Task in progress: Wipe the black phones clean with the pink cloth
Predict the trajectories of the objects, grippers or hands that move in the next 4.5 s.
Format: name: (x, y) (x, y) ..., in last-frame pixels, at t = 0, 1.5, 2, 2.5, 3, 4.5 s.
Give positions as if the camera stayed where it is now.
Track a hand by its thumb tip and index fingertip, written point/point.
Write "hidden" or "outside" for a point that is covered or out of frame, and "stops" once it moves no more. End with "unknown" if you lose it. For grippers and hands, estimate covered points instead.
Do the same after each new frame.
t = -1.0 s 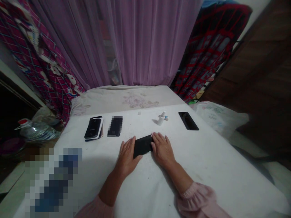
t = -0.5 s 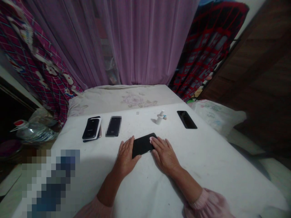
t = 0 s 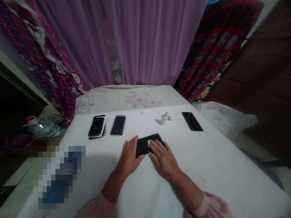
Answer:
pink cloth: (150, 143) (156, 141) (156, 140) (156, 140) (155, 140) (155, 134)
blue smartphone: (63, 177) (40, 186) (43, 182) (54, 174) (72, 165) (66, 170)
left hand: (140, 154)/(138, 137) (35, 178)/(52, 171) (37, 177)/(61, 164) (48, 168)/(61, 161) (75, 168)/(65, 161) (146, 153)/(142, 138)
right hand: (152, 153)/(148, 143) (156, 150)/(154, 141) (156, 151)/(154, 141) (156, 151)/(154, 141) (156, 150)/(154, 141) (157, 143)/(154, 134)

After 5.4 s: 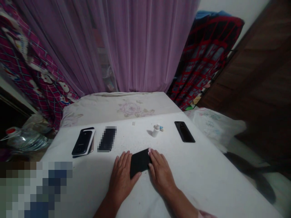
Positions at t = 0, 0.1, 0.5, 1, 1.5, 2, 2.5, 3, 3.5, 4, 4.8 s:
pink cloth: (150, 151) (152, 156) (147, 147) (148, 150) (150, 152) (150, 156) (141, 163) (142, 167) (150, 168) (159, 166) (157, 158)
left hand: (137, 170)/(132, 154) (137, 170)/(132, 154) (138, 171)/(133, 154) (132, 173)/(126, 156) (133, 174)/(127, 157) stops
right hand: (151, 164)/(148, 151) (153, 171)/(151, 157) (148, 156)/(145, 147) (147, 159)/(145, 149) (149, 163)/(148, 152) (150, 167)/(148, 155) (141, 178)/(139, 164) (142, 186)/(139, 170) (149, 186)/(146, 170) (159, 180)/(157, 165) (157, 168)/(155, 157)

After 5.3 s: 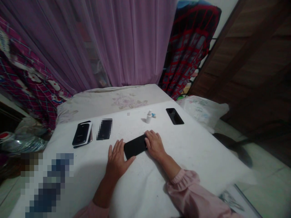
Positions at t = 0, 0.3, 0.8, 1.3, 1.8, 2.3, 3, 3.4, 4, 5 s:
black smartphone: (137, 145) (137, 145) (139, 146) (139, 148) (139, 148) (141, 148) (135, 144) (145, 145) (145, 144) (144, 142)
pink cloth: (146, 133) (151, 141) (146, 132) (140, 137) (141, 137) (130, 140) (150, 145) (144, 139) (130, 135) (135, 134)
left hand: (132, 154)/(125, 142) (132, 154)/(125, 142) (132, 155)/(126, 142) (132, 156)/(126, 143) (132, 156)/(126, 143) (133, 156)/(127, 143) (134, 156)/(123, 147) (154, 174)/(151, 158) (142, 152)/(146, 150) (141, 150)/(146, 148)
right hand: (147, 139)/(145, 133) (153, 150)/(150, 141) (152, 136)/(146, 131) (143, 138)/(138, 138) (145, 138)/(139, 138) (134, 142)/(129, 142) (153, 141)/(149, 138) (142, 133)/(140, 134) (132, 135)/(127, 135) (138, 136)/(133, 135)

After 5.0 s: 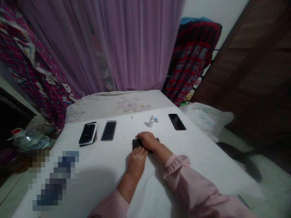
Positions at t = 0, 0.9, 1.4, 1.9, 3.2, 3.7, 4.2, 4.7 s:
black smartphone: (146, 145) (148, 144) (150, 144) (150, 148) (149, 150) stops
pink cloth: (137, 137) (161, 134) (164, 144) (172, 148) (145, 154) (145, 149) (145, 155) (160, 145)
left hand: (143, 153)/(148, 151) (144, 151)/(141, 139) (144, 150)/(141, 139) (144, 154)/(141, 140) (138, 152)/(143, 152) (140, 153)/(142, 153) (142, 152)/(142, 151) (143, 158)/(138, 144)
right hand: (140, 139)/(136, 138) (161, 135)/(160, 130) (164, 146)/(160, 140) (175, 147)/(173, 139) (146, 149)/(145, 149) (144, 149)/(144, 144) (144, 150)/(143, 146) (162, 145)/(156, 142)

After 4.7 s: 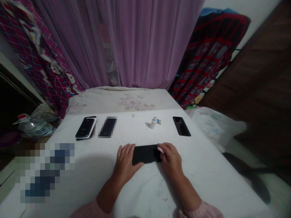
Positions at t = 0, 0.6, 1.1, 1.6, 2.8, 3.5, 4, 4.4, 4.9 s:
pink cloth: (160, 150) (154, 145) (144, 144) (138, 144) (157, 141) (158, 144) (154, 147) (147, 150) (162, 150)
left hand: (140, 161)/(136, 145) (139, 166)/(138, 147) (136, 161)/(135, 145) (135, 161)/(136, 144) (134, 159)/(133, 144) (134, 159)/(134, 144) stops
right hand: (161, 150)/(156, 145) (154, 148)/(150, 144) (144, 147)/(140, 144) (139, 147)/(136, 143) (158, 143)/(154, 140) (158, 146)/(154, 142) (155, 152)/(150, 147) (148, 155)/(144, 150) (164, 154)/(159, 149)

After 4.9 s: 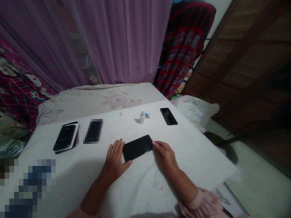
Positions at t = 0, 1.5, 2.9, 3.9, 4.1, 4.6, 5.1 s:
black smartphone: (138, 148) (139, 148) (133, 149) stops
pink cloth: (154, 143) (150, 140) (142, 137) (134, 135) (141, 139) (137, 137) (139, 140)
left hand: (130, 159)/(125, 142) (129, 154)/(126, 141) (141, 161)/(135, 143) (130, 156)/(126, 143) (130, 157)/(127, 143) (129, 158)/(127, 143) (125, 158)/(128, 143)
right hand: (156, 146)/(151, 143) (151, 142)/(147, 140) (142, 136)/(141, 135) (136, 137)/(131, 136) (142, 141)/(138, 139) (137, 138)/(133, 137) (140, 141)/(138, 144)

